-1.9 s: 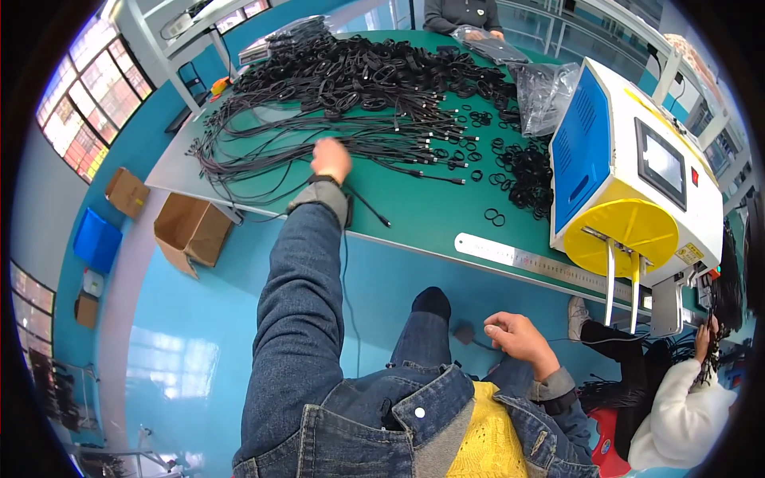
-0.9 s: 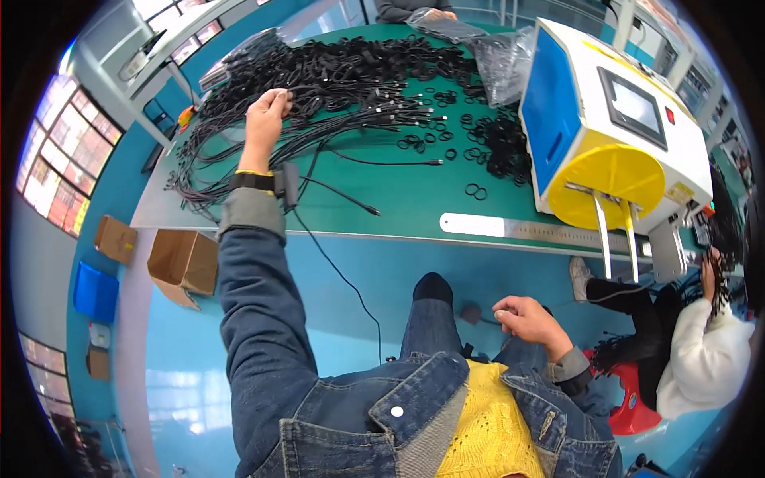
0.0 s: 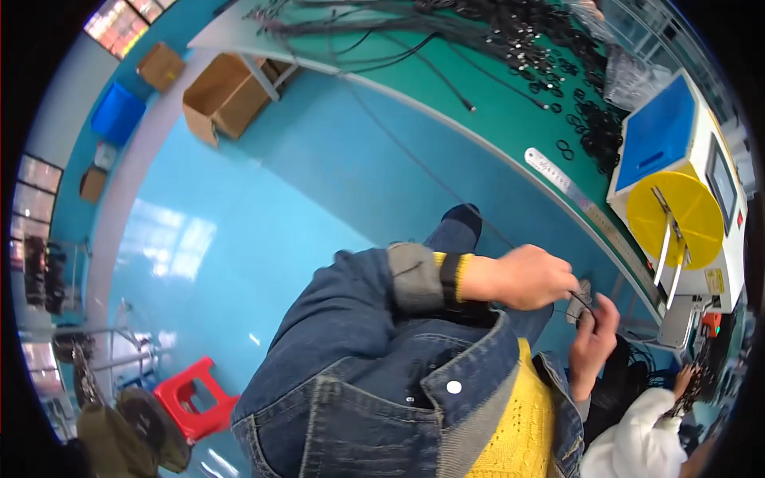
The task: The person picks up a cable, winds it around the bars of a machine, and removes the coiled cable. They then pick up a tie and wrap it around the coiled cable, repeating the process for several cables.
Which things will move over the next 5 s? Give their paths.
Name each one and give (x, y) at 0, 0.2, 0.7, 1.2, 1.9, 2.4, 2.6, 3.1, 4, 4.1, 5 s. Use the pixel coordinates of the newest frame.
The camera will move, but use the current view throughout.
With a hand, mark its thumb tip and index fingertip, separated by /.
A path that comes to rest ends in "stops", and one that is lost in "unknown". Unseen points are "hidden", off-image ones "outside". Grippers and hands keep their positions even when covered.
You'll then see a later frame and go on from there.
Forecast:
black cable: (460, 200) (475, 207) (663, 343) (602, 213) (585, 206) (625, 208) (662, 244) (667, 276) (665, 271) (666, 271) (634, 330)
yellow winding disc with two bars: (674, 220) (674, 220) (674, 220) (674, 220) (674, 220) (686, 228) (687, 228) (686, 228) (680, 224) stops
left hand: (561, 300)/(569, 293) (597, 326)/(597, 325) (654, 337)/(658, 332) (670, 249)/(675, 246) (657, 227)/(662, 221) (653, 236)/(661, 226) (651, 243)/(660, 232) (653, 268)/(665, 257) (664, 273)/(678, 230) (667, 274)/(678, 237) (629, 329)/(627, 313)
right hand: (593, 314)/(599, 300) (629, 352)/(639, 342) (674, 358)/(684, 352) (669, 284)/(675, 281) (631, 299)/(630, 299) (599, 311)/(593, 310) (595, 310)/(589, 309) (632, 301)/(631, 297) (653, 283)/(690, 260) (652, 281)/(687, 257) (632, 315)/(647, 316)

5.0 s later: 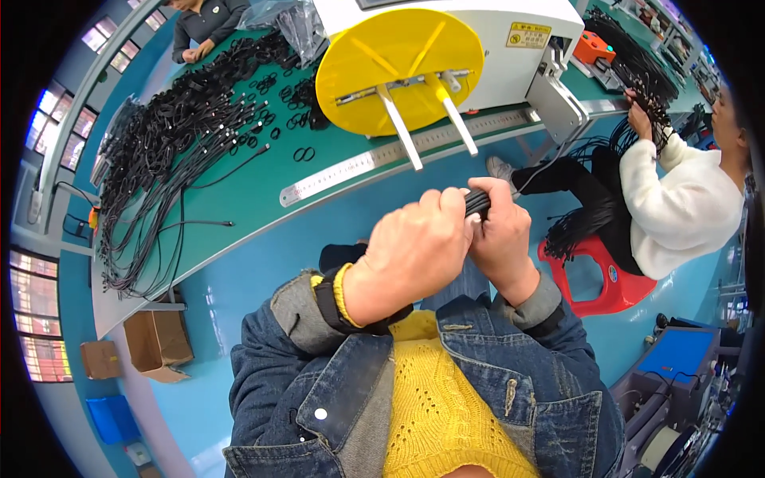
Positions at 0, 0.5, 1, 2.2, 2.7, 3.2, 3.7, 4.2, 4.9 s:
black cable: (475, 204) (384, 256) (384, 266) (311, 261) (279, 245) (268, 182) (290, 148) (284, 179) (317, 211)
black elastic tie: (299, 154) (299, 154) (299, 154) (299, 154) (299, 154) (310, 149) (327, 154) (317, 172) (343, 203)
left hand: (463, 215)/(443, 208) (386, 226)/(406, 246) (398, 260)/(401, 277) (325, 261)/(333, 245) (295, 246)/(300, 237) (284, 178)/(280, 170) (298, 154)/(294, 144) (304, 179)/(307, 170) (335, 211)/(334, 210)
right hand: (461, 195)/(474, 175) (387, 240)/(384, 229) (381, 258)/(383, 250) (312, 249)/(313, 239) (291, 219)/(287, 204) (317, 147)/(319, 153) (327, 151)/(330, 156) (319, 169)/(319, 174) (338, 219)/(334, 212)

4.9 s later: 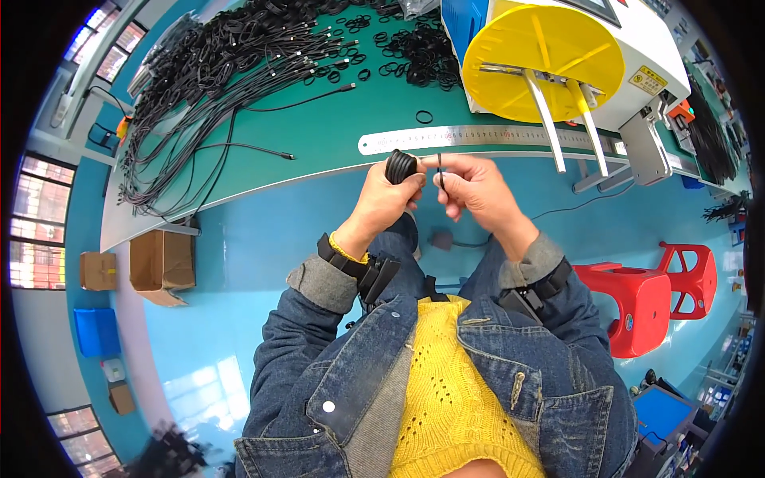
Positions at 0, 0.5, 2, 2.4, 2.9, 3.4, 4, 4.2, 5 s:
black cable: (402, 171) (430, 191) (448, 194) (433, 201) (424, 214) (417, 219) (427, 211) (427, 213) (235, 52)
black elastic tie: (440, 171) (429, 203) (451, 193) (433, 201) (424, 214) hidden hidden hidden hidden
left hand: (422, 176)/(421, 175) (444, 212)/(442, 185) (445, 207)/(444, 193) (449, 230)/(447, 228) (411, 197)/(445, 222) (424, 205)/(434, 219) (435, 228)/(441, 229) (436, 233)/(436, 233) (244, 56)/(246, 55)
right hand: (432, 187)/(425, 178) (431, 215)/(422, 176) (455, 160)/(455, 188) (444, 167)/(438, 192) (437, 196)/(424, 187) (430, 208)/(438, 198) (440, 204)/(432, 191) (422, 211)/(422, 202) (429, 221)/(434, 225)

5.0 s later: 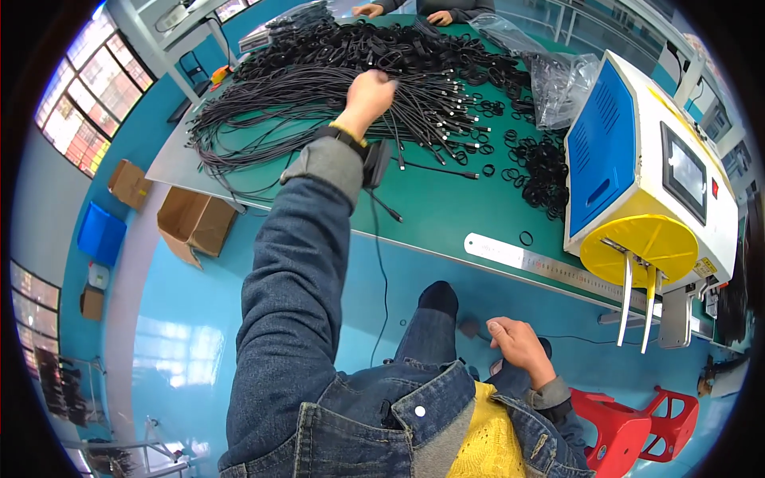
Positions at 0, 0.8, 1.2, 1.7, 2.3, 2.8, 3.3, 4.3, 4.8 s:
black cable: hidden (356, 136) (356, 102) (352, 90) (363, 119) (468, 291) (526, 288) (562, 274) (626, 302)
left hand: (393, 89)/(393, 87) (364, 135)/(353, 113) (364, 100)/(360, 99) (371, 103)/(371, 89) (403, 107)/(410, 103) (536, 339)/(548, 332) (608, 283)/(610, 277) (610, 278)/(619, 264) (600, 312)/(612, 298)
right hand: (493, 326)/(491, 328) (478, 340)/(481, 335) (477, 336)/(479, 328) (474, 340)/(478, 334) (475, 341)/(477, 331) (567, 349)/(586, 334) (645, 302)/(651, 297) (584, 348)/(582, 347) (575, 350)/(571, 350)

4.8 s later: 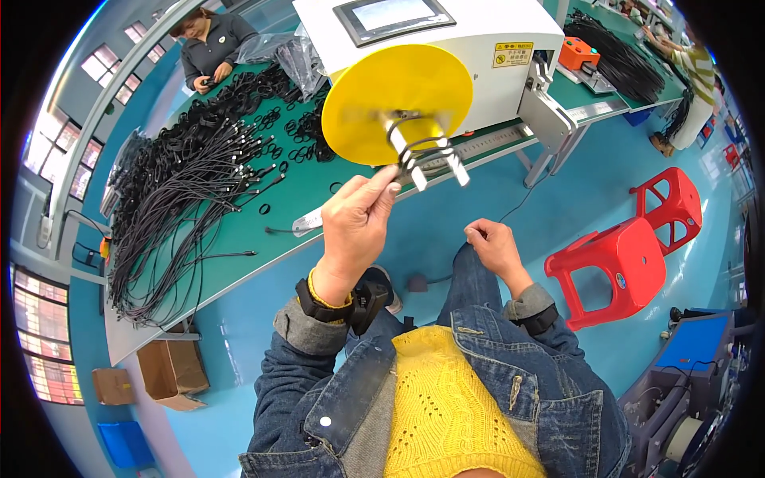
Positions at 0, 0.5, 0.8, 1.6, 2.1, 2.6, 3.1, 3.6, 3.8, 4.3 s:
black cable: (412, 158) (435, 149) (434, 150) (441, 155) (446, 160) (418, 257) (394, 285) (394, 284) (394, 295) (393, 296)
left hand: (394, 188)/(393, 168) (430, 171)/(428, 150) (426, 173)/(406, 138) (433, 167)/(424, 138) (436, 181)/(431, 166) (418, 247)/(408, 236) (412, 280)/(411, 289) (413, 278)/(408, 294) (412, 296)/(403, 311) (404, 296)/(404, 314)
right hand: (469, 230)/(469, 233) (465, 180)/(467, 177) (449, 178)/(463, 157) (437, 179)/(448, 135) (443, 175)/(456, 144) (426, 240)/(417, 225) (402, 270)/(397, 259) (397, 284)/(394, 274) (404, 286)/(400, 277) (400, 285)/(403, 284)

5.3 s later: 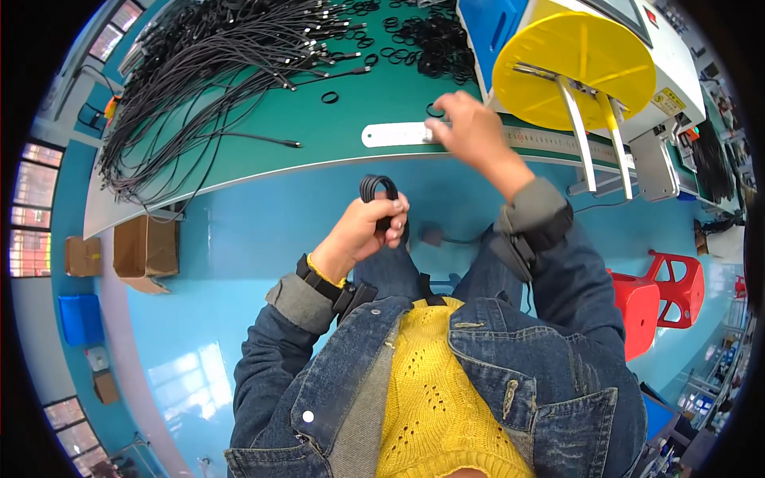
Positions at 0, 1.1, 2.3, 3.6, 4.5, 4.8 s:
black cable: (380, 201) (425, 204) (459, 217) (459, 208) (453, 235) (452, 233)
black elastic tie: (435, 110) (459, 207) (467, 211) (466, 204) (457, 232) (453, 232)
left hand: (403, 205)/(408, 210) (443, 216)/(439, 222) (456, 213)/(464, 213) (452, 214)/(446, 200) (455, 234)/(468, 241) (454, 264)/(456, 257)
right hand: (433, 125)/(440, 115) (463, 209)/(448, 202) (468, 208)/(477, 203) (475, 203)/(477, 191) (465, 227)/(455, 221) (461, 229)/(452, 220)

